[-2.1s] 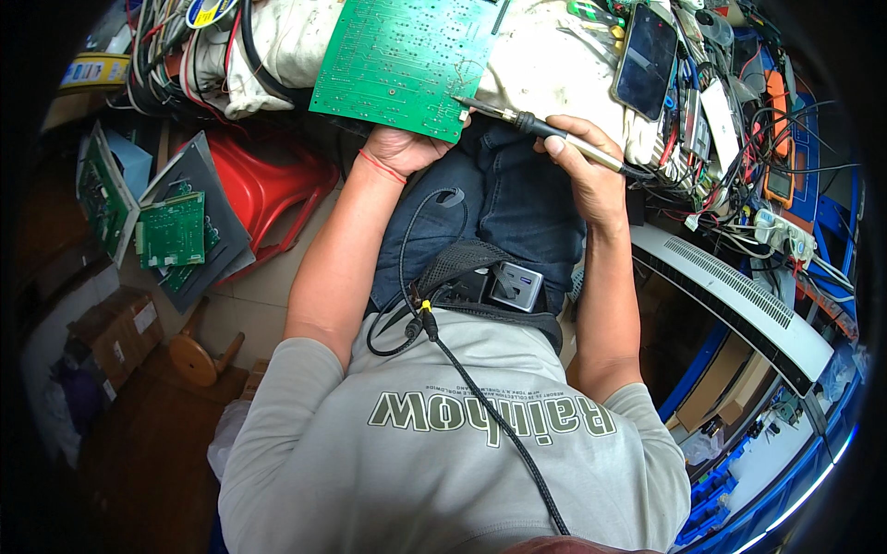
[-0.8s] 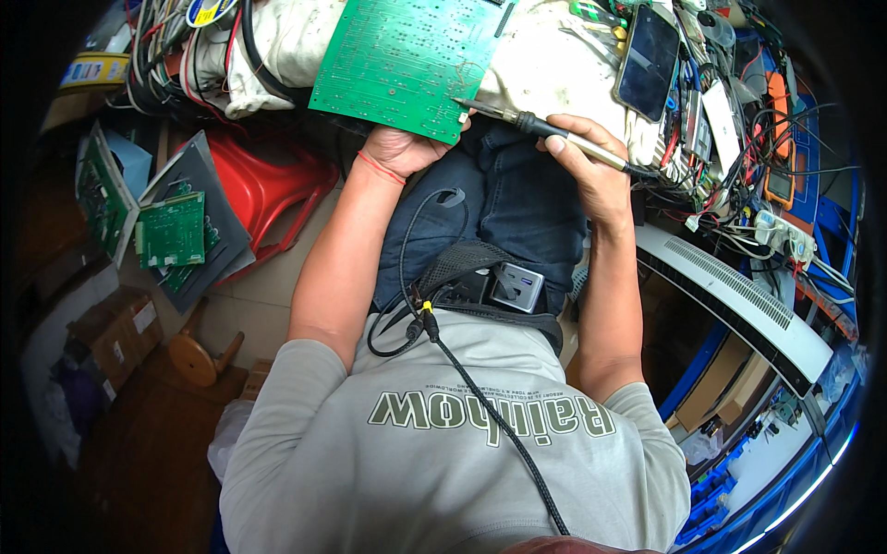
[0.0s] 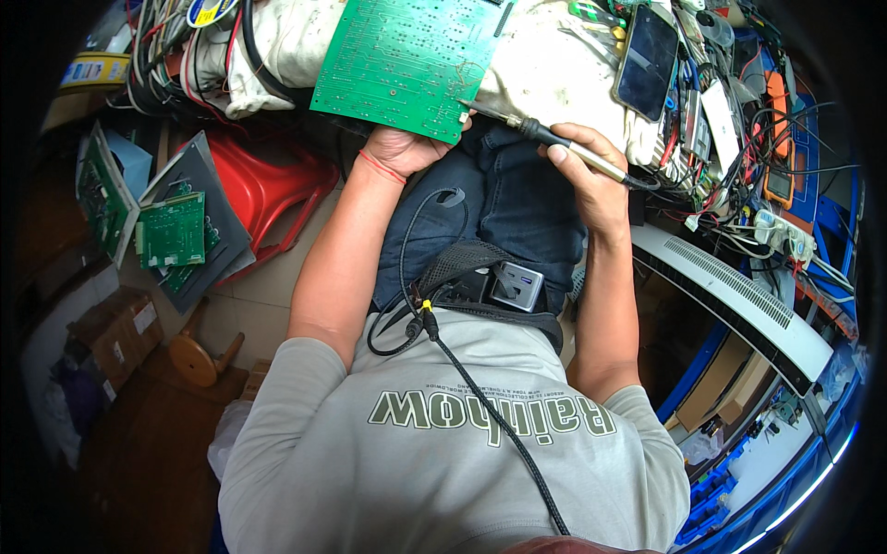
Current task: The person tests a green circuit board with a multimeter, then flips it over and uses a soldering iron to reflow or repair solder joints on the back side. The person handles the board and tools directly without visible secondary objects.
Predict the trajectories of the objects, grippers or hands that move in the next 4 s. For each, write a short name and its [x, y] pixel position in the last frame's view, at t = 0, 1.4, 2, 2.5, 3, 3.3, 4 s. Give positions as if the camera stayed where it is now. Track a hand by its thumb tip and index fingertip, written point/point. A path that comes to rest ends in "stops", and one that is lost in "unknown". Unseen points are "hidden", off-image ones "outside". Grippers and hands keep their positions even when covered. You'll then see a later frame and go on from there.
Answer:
large green circuit board: [406, 60] [406, 60] [405, 60] [404, 60] [404, 61] [405, 61] [435, 29]
soldering iron: [549, 137] [543, 135] [543, 136] [546, 140] [539, 139] [547, 139] [635, 156]
left hand: [426, 94]/[465, 91] [427, 99]/[463, 90] [423, 98]/[478, 98] [421, 100]/[476, 99] [419, 96]/[459, 87] [429, 114]/[455, 105] [481, 89]/[476, 102]
right hand: [550, 152]/[551, 130] [545, 150]/[546, 127] [543, 152]/[545, 128] [548, 156]/[549, 132] [541, 155]/[543, 132] [551, 157]/[551, 133] [650, 189]/[647, 156]

